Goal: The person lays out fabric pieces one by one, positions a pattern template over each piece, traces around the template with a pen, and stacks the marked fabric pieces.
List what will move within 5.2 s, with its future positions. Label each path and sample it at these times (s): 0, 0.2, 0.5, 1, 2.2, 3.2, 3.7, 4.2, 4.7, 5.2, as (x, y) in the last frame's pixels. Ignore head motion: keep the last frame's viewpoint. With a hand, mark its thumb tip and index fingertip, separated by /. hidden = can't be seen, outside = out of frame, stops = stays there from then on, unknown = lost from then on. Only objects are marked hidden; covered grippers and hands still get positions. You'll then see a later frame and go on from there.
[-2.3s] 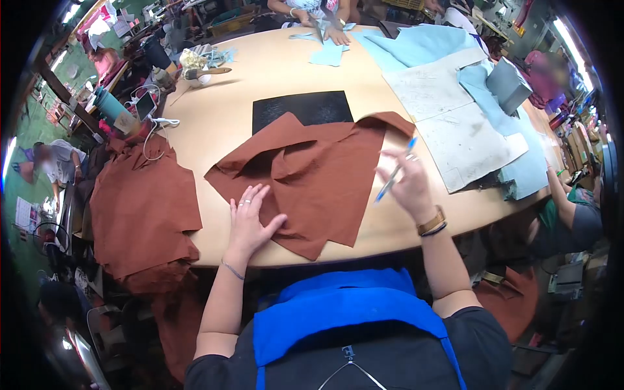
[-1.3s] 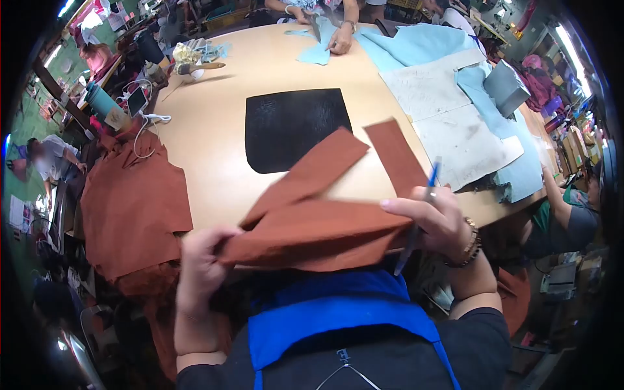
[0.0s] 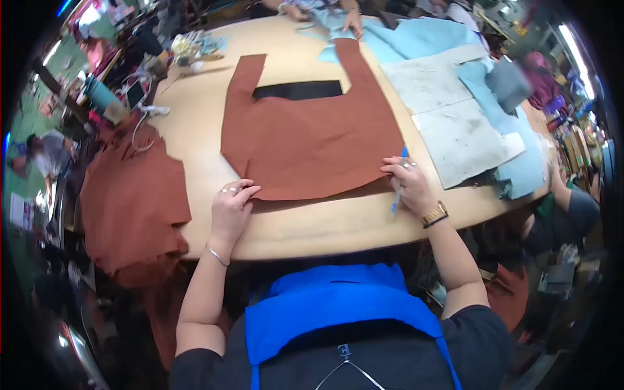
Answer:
rust-brown fabric piece: (312, 144) (316, 165) (351, 76) stops
white cardboard pattern template: (449, 115) (449, 115) (449, 115) (452, 118) (395, 104) (318, 179) (317, 177) (316, 182) (324, 174) (322, 175)
blue ballpoint pen: (400, 180) (406, 205) (403, 209) (478, 182) (543, 84) (417, 172) (414, 168) (418, 167) (424, 170) (406, 132)
left hand: (249, 201)/(256, 189) (255, 224)/(257, 212) (221, 188)/(206, 170) (246, 244)/(239, 239) (262, 126)/(291, 121) (234, 179)/(221, 166) (234, 179)/(222, 167) (229, 180)/(222, 166) (231, 181)/(223, 166) (288, 147)/(283, 126)
right hand: (395, 178)/(388, 170) (392, 205)/(390, 194) (385, 215)/(389, 197) (472, 168)/(486, 168) (501, 47)/(478, 34) (400, 168)/(409, 151) (397, 166)/(407, 152) (404, 167)/(410, 156) (407, 166)/(411, 155) (397, 118)/(384, 120)

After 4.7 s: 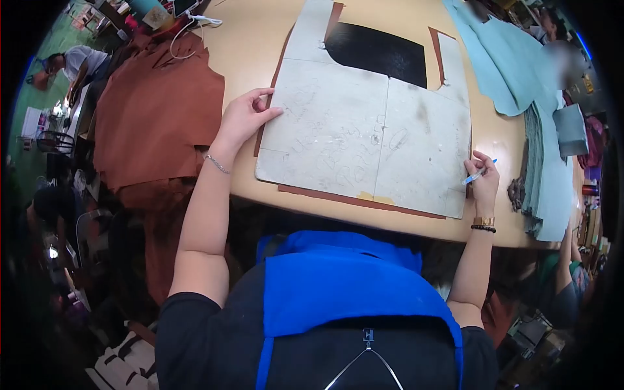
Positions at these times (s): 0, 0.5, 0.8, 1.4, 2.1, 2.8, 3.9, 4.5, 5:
white cardboard pattern template: (380, 135) (376, 136) (374, 138) (375, 143) (379, 145) (369, 147) (371, 140) (358, 145) (359, 146)
blue ballpoint pen: (480, 173) (481, 129) (439, 89) (419, 85) (391, 54) (355, 43) (470, 93) (357, 39) (369, 39)
left hand: (279, 111)/(272, 93) (357, 94)/(357, 69) (373, 95)/(375, 72) (374, 97)/(374, 72) (355, 102)/(338, 68) (355, 100)/(337, 67) (315, 62)/(301, 41) (315, 62)/(297, 38) (292, 48)/(290, 35)
right hand: (466, 162)/(473, 152) (479, 112)/(463, 106) (421, 80)/(419, 77) (400, 79)/(403, 82) (370, 51)/(370, 52) (333, 45)/(335, 47) (455, 86)/(455, 89) (337, 44)/(340, 46) (345, 37)/(345, 39)

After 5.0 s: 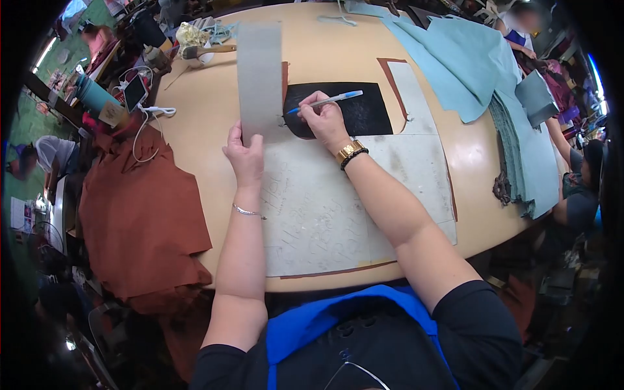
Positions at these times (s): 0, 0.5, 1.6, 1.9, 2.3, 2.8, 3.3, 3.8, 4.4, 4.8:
rust-brown fabric piece: (286, 78) (286, 78) (286, 78) (286, 78) (353, 199) (136, 336) outside outside outside hidden
rust-brown fabric piece: (142, 219) (142, 219) (142, 219) (142, 219) (142, 219) (142, 219) (142, 219) (137, 219) (135, 209) (252, 250)
white cardboard pattern template: (341, 205) (348, 206) (352, 195) (355, 201) (484, 119) stops
blue ballpoint pen: (325, 101) (310, 111) (470, 202) (483, 204) (532, 203) (438, 193) (440, 193) (440, 194) (441, 192) (392, 246)
left hand: (252, 133)/(246, 118) (231, 140)/(256, 150) (280, 182)/(240, 152) (275, 186)/(237, 166) (269, 186)/(260, 174) (115, 355)/(113, 342) (169, 359)/(158, 366) (171, 285)/(164, 276) (146, 226)/(148, 228) (367, 261)/(367, 259)
right hand: (300, 107)/(301, 108) (290, 122)/(293, 122) (452, 191)/(456, 177) (467, 191)/(464, 180) (535, 184)/(550, 182) (424, 189)/(426, 166) (426, 190)/(431, 168) (427, 193)/(432, 174) (429, 186)/(432, 171) (367, 261)/(372, 239)

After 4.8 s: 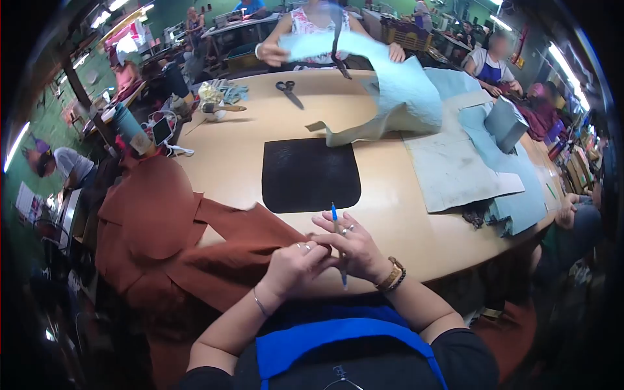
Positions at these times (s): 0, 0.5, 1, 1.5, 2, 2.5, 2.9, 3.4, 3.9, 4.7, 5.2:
rust-brown fabric piece: (239, 255) (333, 254) (333, 157) (333, 161) (321, 226) (326, 220) (306, 59) (319, 181) (323, 228) (279, 136) (279, 136)
white cardboard pattern template: (450, 159) (450, 159) (450, 159) (450, 159) (450, 159) (450, 159) (450, 159) (450, 159) (450, 159) (446, 143) (440, 143)
blue ballpoint pen: (339, 244) (450, 222) (419, 113) (420, 172) (419, 222) (417, 168) (430, 91) (401, 205) (425, 251) (473, 184) (466, 189)
left hand: (320, 255)/(318, 251) (252, 275)/(254, 265) (244, 115)/(248, 115) (257, 195)/(261, 190) (249, 249)/(252, 242) (244, 152)/(244, 153) (215, 65)/(215, 61) (268, 220)/(270, 214) (261, 270)/(266, 263) (286, 284)/(284, 280) (270, 197)/(285, 192)
right hand: (322, 258)/(320, 234) (422, 239)/(436, 233) (412, 112)/(412, 106) (408, 173)/(407, 165) (407, 234)/(403, 225) (393, 178)/(391, 172) (421, 63)/(419, 55) (398, 206)/(395, 200) (417, 244)/(420, 235) (476, 160)/(477, 159) (512, 102)/(494, 92)

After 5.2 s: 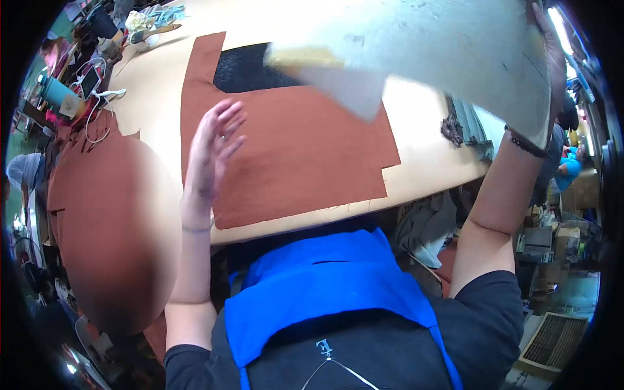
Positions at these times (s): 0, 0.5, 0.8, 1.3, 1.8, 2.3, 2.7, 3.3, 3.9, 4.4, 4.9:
white cardboard pattern template: (429, 49) (298, 130) (294, 141) (303, 136) (311, 146) (278, 149) (276, 153) (289, 137) (290, 121) (267, 117) (244, 134)
blue ballpoint pen: (455, 104) (450, 109) (399, 132) (395, 134) (396, 131) (402, 133) (403, 132) (337, 78) (311, 80) (311, 82) (249, 63)
left hand: (211, 116)/(232, 106) (185, 151)/(174, 133) (193, 163)/(181, 146) (196, 156)/(183, 141) (193, 158)/(183, 142) (194, 157)/(185, 143) (193, 160)/(182, 143) (273, 112)/(270, 88) (266, 116)/(257, 98) (258, 119)/(248, 102) (257, 121)/(234, 95)
right hand: (536, 29)/(514, 11) (415, 95)/(413, 84) (379, 130)/(388, 116) (375, 134)/(388, 120) (382, 132)/(388, 121) (386, 133)/(388, 122) (385, 130)/(388, 120) (321, 76)/(316, 72) (293, 84)/(296, 85) (292, 83)/(293, 83) (232, 71)/(234, 72)

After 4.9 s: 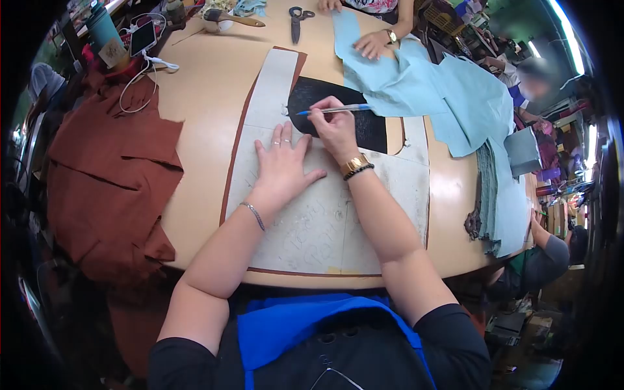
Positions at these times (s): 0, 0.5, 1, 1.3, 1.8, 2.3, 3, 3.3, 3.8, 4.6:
blue ballpoint pen: (333, 109) (323, 110) (424, 140) (433, 152) (431, 152) (395, 122) (331, 107) (323, 107) (327, 107) (425, 179)
left hand: (321, 174)/(305, 135) (320, 173)/(301, 134) (294, 143)/(293, 126) (292, 137)/(290, 129) (292, 136)/(291, 128) (286, 134)/(265, 103) (229, 114)/(250, 130) (230, 114)/(251, 132) (232, 113)/(251, 131) (228, 102)/(251, 100)
right hand: (313, 109)/(314, 111) (298, 112)/(299, 113) (406, 130)/(405, 133) (418, 145)/(418, 149) (418, 146)/(418, 150) (379, 115)/(376, 115) (308, 107)/(309, 110) (303, 112)/(303, 111) (304, 112)/(306, 113) (419, 156)/(409, 155)

